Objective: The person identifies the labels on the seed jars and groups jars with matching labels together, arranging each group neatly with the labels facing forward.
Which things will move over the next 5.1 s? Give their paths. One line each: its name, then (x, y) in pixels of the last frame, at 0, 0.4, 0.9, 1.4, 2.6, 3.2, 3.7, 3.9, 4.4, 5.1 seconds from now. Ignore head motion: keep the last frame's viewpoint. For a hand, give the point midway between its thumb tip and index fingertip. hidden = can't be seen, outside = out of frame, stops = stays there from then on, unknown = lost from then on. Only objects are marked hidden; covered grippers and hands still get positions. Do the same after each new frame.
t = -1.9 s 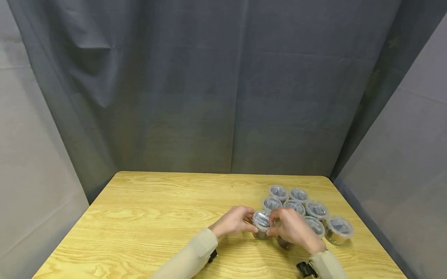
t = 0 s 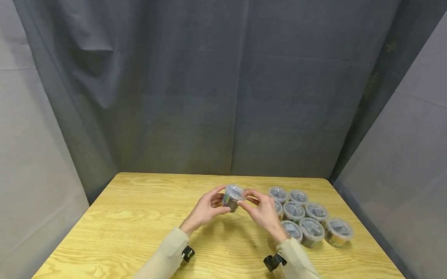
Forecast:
seed jar with teal label: (233, 198) (231, 196) (230, 195) (229, 195) (226, 193) (227, 191) stops
right hand: (246, 199) (243, 197) (244, 194) (244, 196) (241, 192) stops

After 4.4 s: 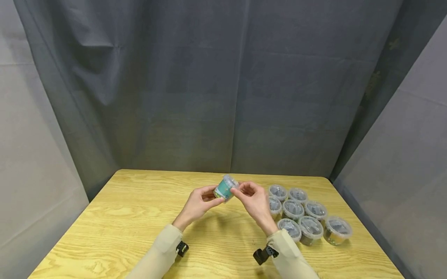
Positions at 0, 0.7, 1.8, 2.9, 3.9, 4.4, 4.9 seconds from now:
seed jar with teal label: (226, 188) (224, 187) (225, 188) (223, 187) (211, 194) (197, 193) (186, 188)
left hand: (229, 192) (227, 191) (227, 192) (227, 190) (218, 186) (205, 190) (192, 188)
right hand: (241, 188) (240, 187) (240, 187) (239, 186) (224, 190) (210, 191) (197, 186)

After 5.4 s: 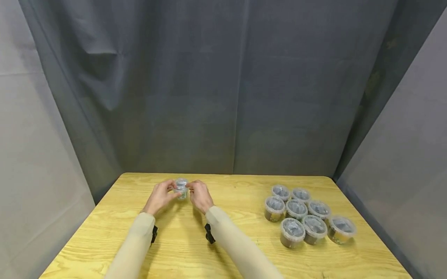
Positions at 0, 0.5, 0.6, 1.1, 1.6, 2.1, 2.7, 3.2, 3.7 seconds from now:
left hand: (187, 190) (186, 191) (186, 191) (186, 190) (188, 187) (196, 182) (220, 191) (237, 197) (251, 205)
right hand: (197, 188) (197, 191) (198, 191) (198, 190) (198, 189) (213, 187) (231, 188) (250, 189) (275, 197)

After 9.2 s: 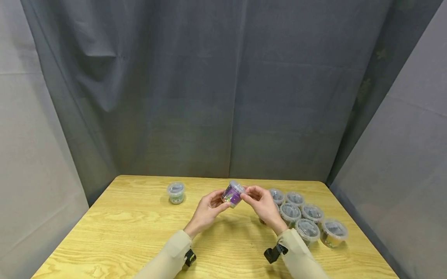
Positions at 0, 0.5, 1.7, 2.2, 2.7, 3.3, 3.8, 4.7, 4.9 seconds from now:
seed jar with purple label: (233, 194) (231, 193) (229, 193) (228, 194) (223, 194) (212, 199) (202, 203) (177, 208) (173, 208)
left hand: (235, 196) (233, 196) (233, 196) (233, 197) (227, 195) (217, 192) (207, 198) (180, 208) (176, 208)
right hand: (249, 194) (247, 192) (245, 190) (243, 190) (237, 191) (225, 198) (214, 200) (190, 206) (186, 206)

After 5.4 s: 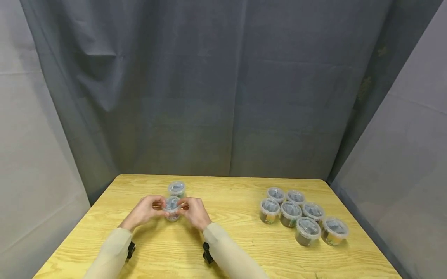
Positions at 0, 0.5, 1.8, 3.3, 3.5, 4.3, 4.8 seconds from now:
left hand: (175, 209) (175, 209) (192, 194) (250, 198) (258, 200) (270, 210) (264, 211)
right hand: (184, 207) (184, 206) (209, 201) (272, 195) (279, 196) (278, 211) (272, 211)

